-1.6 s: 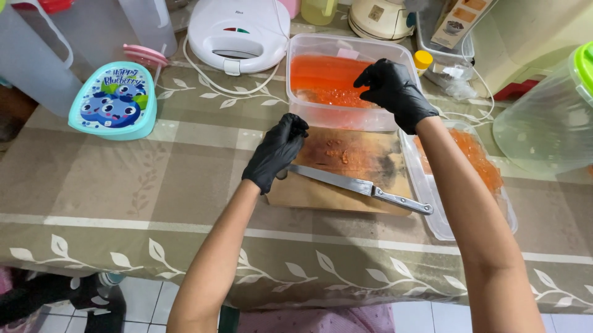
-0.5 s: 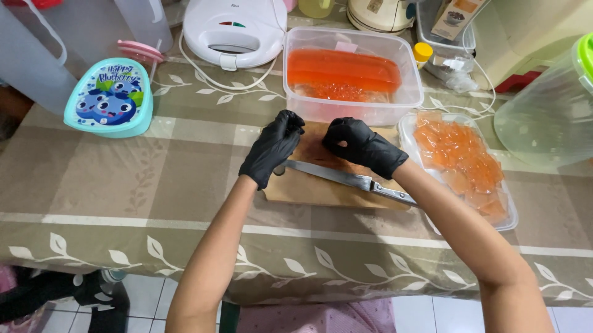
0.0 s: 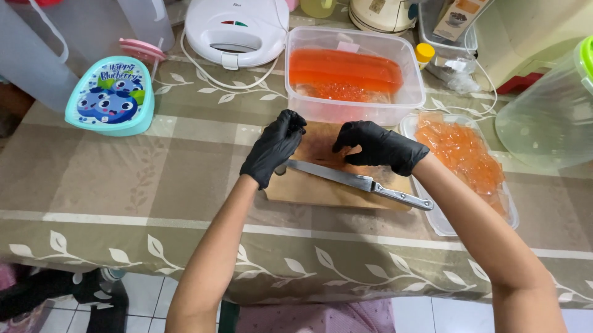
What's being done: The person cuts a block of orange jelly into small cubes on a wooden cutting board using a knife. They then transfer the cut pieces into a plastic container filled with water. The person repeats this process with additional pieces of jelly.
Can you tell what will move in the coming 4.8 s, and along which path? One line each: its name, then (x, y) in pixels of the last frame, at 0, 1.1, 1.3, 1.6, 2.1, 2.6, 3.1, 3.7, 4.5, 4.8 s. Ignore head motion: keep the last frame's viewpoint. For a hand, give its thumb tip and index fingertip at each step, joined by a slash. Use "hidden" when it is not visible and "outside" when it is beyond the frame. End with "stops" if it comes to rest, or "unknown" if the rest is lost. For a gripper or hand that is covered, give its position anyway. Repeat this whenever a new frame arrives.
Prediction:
bunch of small orange jelly cubes: (339, 151) (339, 151) (339, 151) (339, 151) (339, 151) (338, 155) (345, 153) (354, 122) (369, 79) (347, 91)
right hand: (343, 160)/(337, 151) (373, 80)/(358, 77) (364, 76)/(357, 71) (361, 81)/(359, 71) (343, 114)/(337, 109) (338, 156)/(333, 154) (345, 159)/(344, 157) (348, 125)/(348, 114) (369, 75)/(364, 76) (371, 79)/(365, 77)

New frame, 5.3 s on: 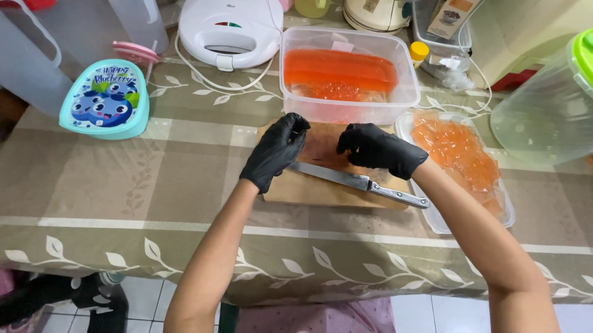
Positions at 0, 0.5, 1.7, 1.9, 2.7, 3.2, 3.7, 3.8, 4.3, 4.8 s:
orange jelly slice: hidden hidden hidden hidden hidden hidden (471, 206) (471, 206) (464, 205) (410, 166)
left hand: (309, 134)/(307, 124) (307, 131)/(305, 123) (314, 134)/(317, 126) (309, 134)/(317, 131) (378, 160)/(385, 154) (463, 194)/(468, 181) (488, 220)/(481, 196) (487, 220)/(479, 199) (488, 199)/(486, 194) (426, 168)/(424, 164)
right hand: (347, 159)/(340, 148) (351, 109)/(346, 97) (349, 135)/(340, 125) (375, 75)/(371, 76) (474, 130)/(466, 123) (485, 169)/(489, 168) (506, 172)/(508, 174) (510, 174)/(510, 174) (519, 166)/(511, 168) (443, 173)/(441, 155)

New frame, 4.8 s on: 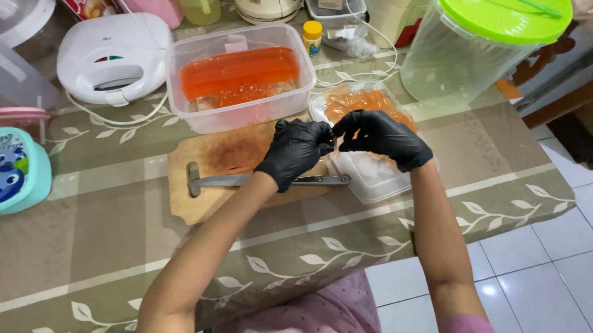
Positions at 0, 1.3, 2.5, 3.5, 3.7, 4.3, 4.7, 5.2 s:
steel kitchen knife: (259, 179) (259, 179) (264, 155) (289, 135) stops
orange jelly slice: (334, 144) (258, 161) (251, 162) stops
left hand: (330, 146)/(328, 142) (239, 158)/(228, 149) (185, 149)/(178, 133) (261, 173)/(251, 159) (260, 178)/(255, 164) (264, 176)/(247, 155) (269, 181)/(258, 163) (267, 180)/(259, 163)
right hand: (337, 148)/(331, 131) (252, 160)/(251, 157) (270, 152)/(264, 145) (295, 134)/(278, 131) (294, 133)/(279, 133) (290, 139)/(280, 134) stops

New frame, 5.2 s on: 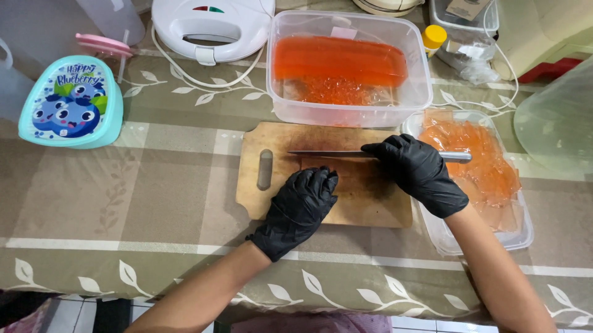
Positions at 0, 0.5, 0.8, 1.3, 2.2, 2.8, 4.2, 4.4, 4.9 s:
steel kitchen knife: (379, 154) (378, 161) (371, 161) (379, 158) (381, 168) (378, 172) (373, 178) (374, 179) (379, 176)
right hand: (380, 158)/(370, 150) (380, 164)/(370, 156) (373, 162)/(364, 154) (379, 166)/(373, 153) (387, 171)/(382, 165) (382, 176)/(376, 171) (375, 183)/(372, 175) (374, 184)/(371, 174) (384, 179)/(382, 175)

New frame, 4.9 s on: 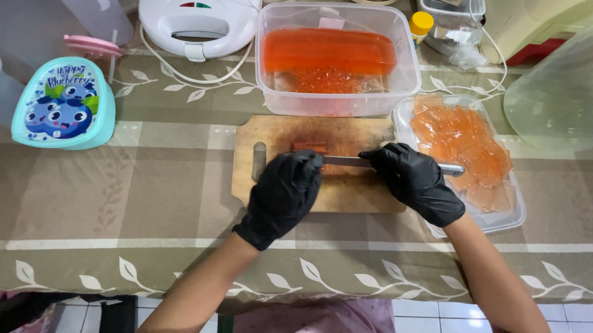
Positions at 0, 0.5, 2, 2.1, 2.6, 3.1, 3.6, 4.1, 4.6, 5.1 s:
steel kitchen knife: (371, 163) (372, 160) (346, 215) (346, 215) (336, 220) (332, 212) (331, 219) (334, 213) stops
left hand: (326, 174)/(319, 158) (288, 152)/(287, 132) (317, 155)/(317, 137) (317, 153)/(316, 138) (318, 155)/(316, 141) (318, 150)/(316, 137) (318, 150)/(315, 146) (315, 152)/(315, 143) (309, 149)/(305, 141) (308, 149)/(304, 140)
right hand: (376, 165)/(373, 162) (385, 166)/(381, 163) (342, 214)/(342, 190) (345, 217)/(344, 189) (335, 222)/(333, 192) (331, 213)/(329, 187) (330, 221)/(329, 196) (334, 215)/(334, 187) stops

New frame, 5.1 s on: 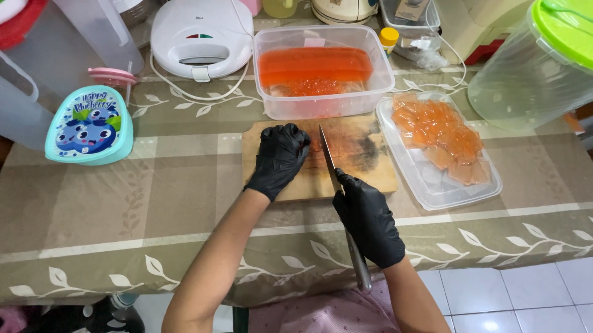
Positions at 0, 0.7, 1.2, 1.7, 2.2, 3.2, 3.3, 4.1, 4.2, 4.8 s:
right hand: (338, 193)/(334, 170) (335, 195)/(332, 173) (333, 194)/(329, 172) (328, 182)/(324, 163) (338, 193)/(335, 172) (328, 182)/(324, 162) (329, 186)/(324, 165) (334, 192)/(329, 171) (330, 194)/(325, 172) (327, 188)/(322, 167)

